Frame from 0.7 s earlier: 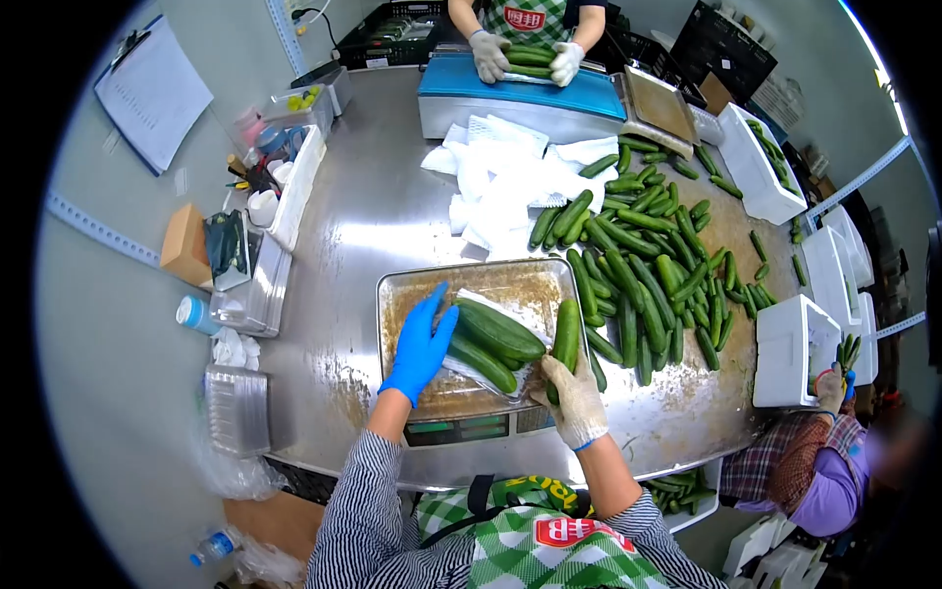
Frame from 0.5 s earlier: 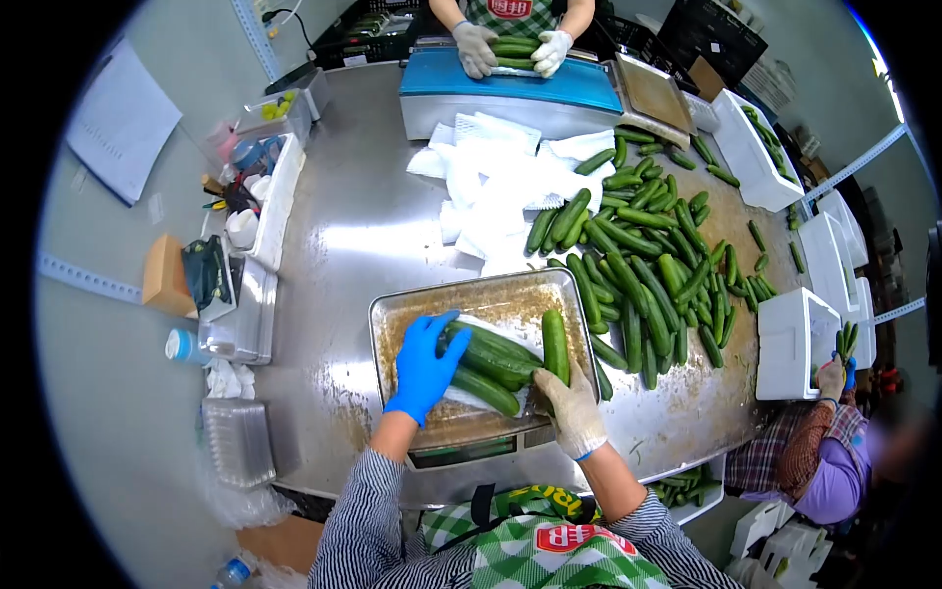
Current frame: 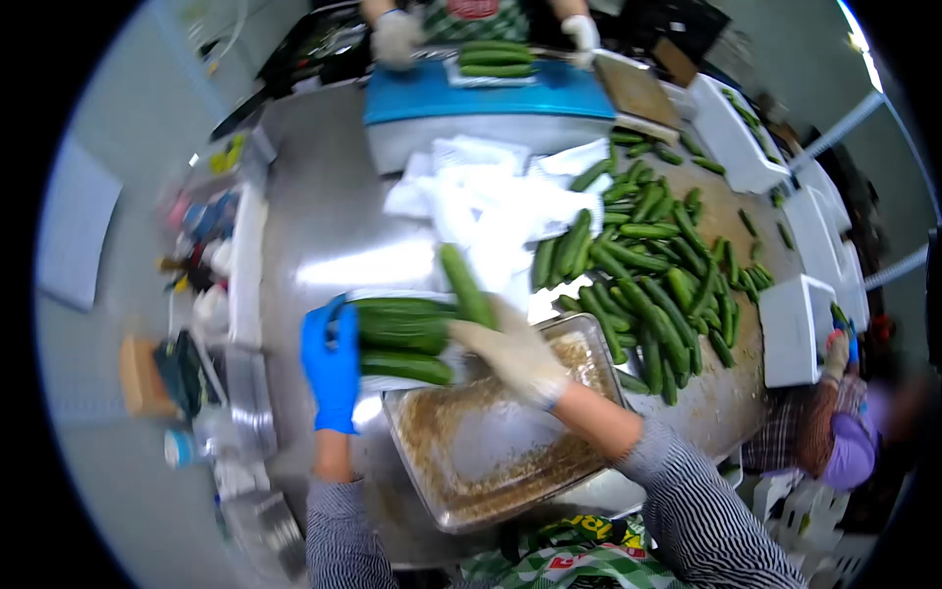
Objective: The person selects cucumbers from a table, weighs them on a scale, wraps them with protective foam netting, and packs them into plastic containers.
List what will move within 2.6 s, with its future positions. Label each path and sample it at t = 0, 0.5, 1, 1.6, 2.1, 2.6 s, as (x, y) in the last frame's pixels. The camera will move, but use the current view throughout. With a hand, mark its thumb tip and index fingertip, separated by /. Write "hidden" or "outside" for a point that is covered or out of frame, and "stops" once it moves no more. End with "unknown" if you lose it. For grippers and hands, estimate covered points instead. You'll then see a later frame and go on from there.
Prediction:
white tray of cucumbers: (397, 342) (347, 294) (355, 290) stops
light green cucumber: (468, 290) (392, 249) (454, 321) (588, 357) (614, 348) (511, 411)
long dark green cucumber: hidden (617, 270) (617, 270) (617, 230) (609, 320) (539, 352)
left hand: (346, 311)/(342, 298) (313, 284)/(308, 280) (459, 304)/(477, 304) (608, 346)/(592, 334) (641, 348)/(617, 328) (540, 393)/(527, 385)
right hand: (452, 326)/(466, 309) (383, 261)/(403, 257) (560, 298)/(559, 270) (626, 236)/(624, 222) (648, 302)/(624, 287) (590, 384)/(552, 355)

